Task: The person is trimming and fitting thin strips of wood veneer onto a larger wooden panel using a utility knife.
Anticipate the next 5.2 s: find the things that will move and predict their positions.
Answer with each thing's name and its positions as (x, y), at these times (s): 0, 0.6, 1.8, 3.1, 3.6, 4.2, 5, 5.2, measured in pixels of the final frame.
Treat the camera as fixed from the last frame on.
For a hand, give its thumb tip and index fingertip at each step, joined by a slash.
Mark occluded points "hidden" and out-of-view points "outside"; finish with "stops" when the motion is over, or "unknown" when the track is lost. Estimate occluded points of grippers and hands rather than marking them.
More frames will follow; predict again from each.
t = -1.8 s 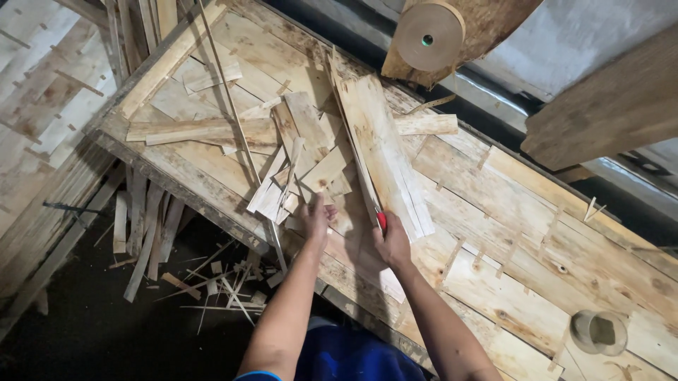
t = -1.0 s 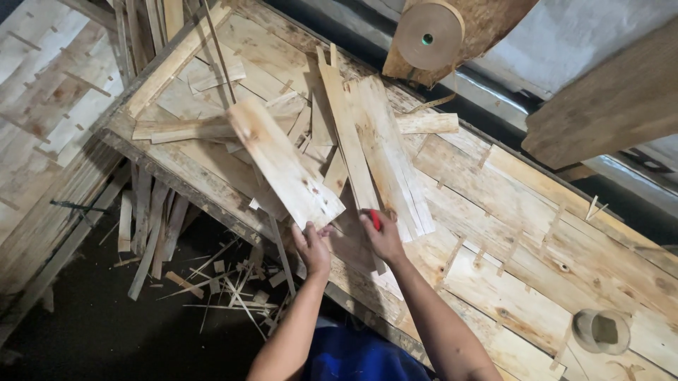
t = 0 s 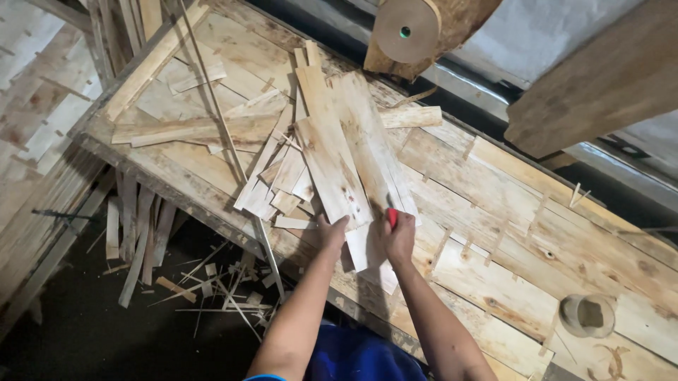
red utility knife: (392, 216) (405, 233) (391, 231) (478, 301) (508, 315) (519, 328) (503, 321) (510, 331)
short veneer piece with dark knots: (334, 173) (335, 187) (343, 202) (427, 258) (421, 258) (451, 243) (437, 269) (448, 285)
bunch of long veneer strips: (358, 153) (354, 156) (350, 164) (445, 230) (439, 228) (461, 213) (456, 210) (456, 210)
left hand: (345, 216)/(324, 212) (341, 231)/(343, 221) (330, 248)/(334, 230) (435, 314)/(433, 301) (449, 303)/(445, 293) (466, 290)/(462, 300) (488, 328)/(481, 324) (483, 325)/(477, 332)
right hand: (385, 220)/(390, 211) (388, 237)/(387, 234) (378, 240)/(381, 239) (462, 307)/(466, 288) (494, 321)/(512, 311) (516, 330)/(527, 317) (489, 319)/(490, 310) (497, 329)/(497, 323)

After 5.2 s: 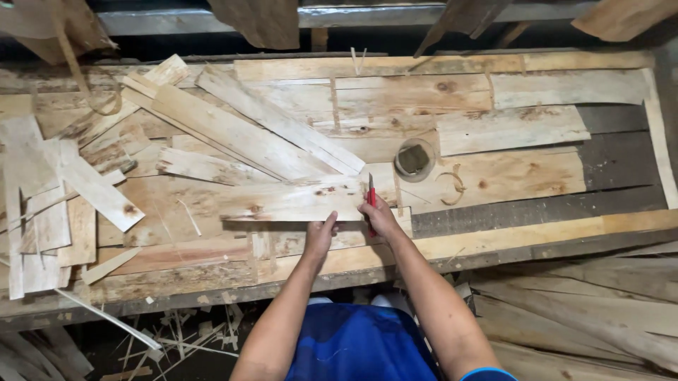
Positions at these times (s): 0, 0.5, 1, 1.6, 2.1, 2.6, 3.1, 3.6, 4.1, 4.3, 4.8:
red utility knife: (371, 197) (438, 205) (485, 207) (490, 209) (489, 209) (490, 209) (494, 209) (469, 211) (481, 189) (488, 190) (487, 193)
short veneer piece with dark knots: (293, 201) (364, 204) (417, 209) (427, 214) (425, 211) (426, 209) (429, 224) (445, 221) (464, 196) (473, 197) (472, 199)
left hand: (337, 213)/(342, 220) (387, 216)/(390, 227) (427, 234)/(418, 247) (403, 226)/(403, 227) (396, 222)/(397, 228) (402, 217)/(401, 219) (400, 215)/(402, 215) (434, 197)/(429, 193) (465, 209)/(448, 184) (474, 206)/(457, 183) (459, 194)/(455, 181)
right hand: (358, 204)/(360, 197) (425, 207)/(427, 208) (473, 208)/(474, 205) (480, 208)/(479, 208) (478, 209)/(478, 211) (480, 210)/(478, 208) (484, 206)/(479, 212) (458, 218)/(455, 216) (473, 194)/(471, 190) (479, 193)/(480, 188) (480, 195)/(480, 191)

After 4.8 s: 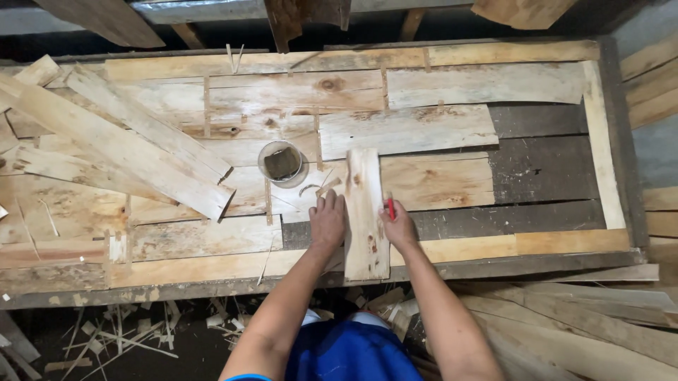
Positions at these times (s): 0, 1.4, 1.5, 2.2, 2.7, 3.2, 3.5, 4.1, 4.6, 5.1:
red utility knife: (391, 207) (373, 175) (372, 175) (372, 174) (370, 173) (371, 177) (370, 185) (370, 205) (371, 233) (373, 255)
left hand: (344, 210)/(343, 195) (360, 210)/(363, 192) (359, 211)/(364, 192) (359, 211)/(365, 191) (358, 207)/(362, 191) (361, 206)/(363, 192) (360, 207)/(362, 191) (357, 207)/(360, 192) stops
right hand: (381, 210)/(385, 205) (370, 186)/(378, 163) (369, 186)/(378, 163) (369, 185)/(377, 163) (367, 187)/(374, 164) (366, 197)/(373, 174) (367, 207)/(374, 181) (367, 229)/(374, 203) (368, 257)/(375, 231) (369, 280)/(376, 254)

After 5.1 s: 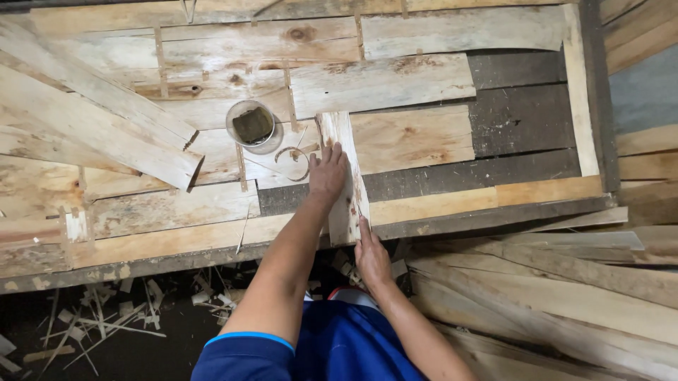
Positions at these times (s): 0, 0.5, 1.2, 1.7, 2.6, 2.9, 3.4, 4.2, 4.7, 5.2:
red utility knife: (360, 216) (362, 219) (372, 264) (381, 181) (412, 238) (404, 209) (391, 205) (379, 183) (370, 181) (384, 173)
short veneer piece with dark knots: (343, 178) (344, 176) (340, 177) (346, 172) (348, 171) (336, 172) (306, 209) (339, 208) (311, 215) (313, 186)
left hand: (339, 168)/(343, 152) (351, 226)/(354, 209) (345, 224)/(351, 211) (352, 223)/(328, 187) (345, 202)/(342, 196) (347, 204)/(344, 196) (331, 197)/(338, 187) (311, 200)/(318, 196) (312, 215)/(326, 209) (298, 218)/(295, 220)
right hand: (358, 241)/(364, 215) (359, 244)/(366, 217) (370, 280)/(381, 254) (371, 191)/(385, 182) (400, 246)/(411, 246) (394, 207)/(390, 209) (380, 209)/(378, 206) (369, 187)/(360, 177) (358, 179)/(355, 169) (368, 176)/(372, 180)

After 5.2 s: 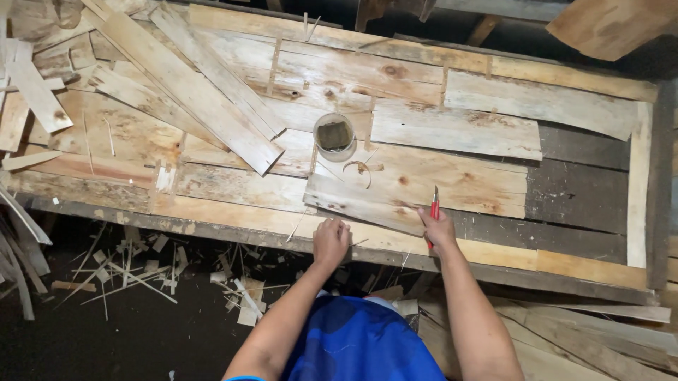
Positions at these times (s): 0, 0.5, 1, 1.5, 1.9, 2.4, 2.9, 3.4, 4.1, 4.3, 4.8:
red utility knife: (434, 211) (442, 205) (442, 203) (444, 201) (383, 187) (369, 188) (368, 188) (377, 189) (370, 200) (368, 214) (378, 215)
short veneer piece with dark knots: (366, 204) (378, 208) stops
left hand: (347, 228)/(343, 229) (354, 242)/(351, 212) stops
right hand: (419, 209)/(421, 214) (427, 207)/(429, 213) (428, 207)/(431, 213) (431, 206)/(444, 210) (380, 195)/(386, 183) (368, 197)/(373, 194) (366, 198)/(370, 191) (380, 192)/(377, 191) (373, 208)/(374, 198) (374, 222)/(374, 206) (376, 221)/(377, 203)

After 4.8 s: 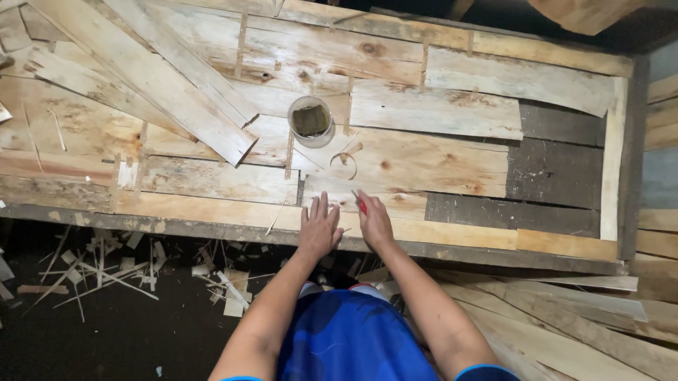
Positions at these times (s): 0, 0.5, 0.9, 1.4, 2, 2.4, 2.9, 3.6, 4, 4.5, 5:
red utility knife: (361, 203) (362, 197) (340, 195) (325, 186) stops
left hand: (342, 231)/(336, 203) (343, 230)/(334, 198) (332, 218)/(336, 198) stops
right hand: (359, 210)/(359, 190) (359, 199)/(360, 194) (341, 202)/(341, 188) (336, 196)/(327, 182) stops

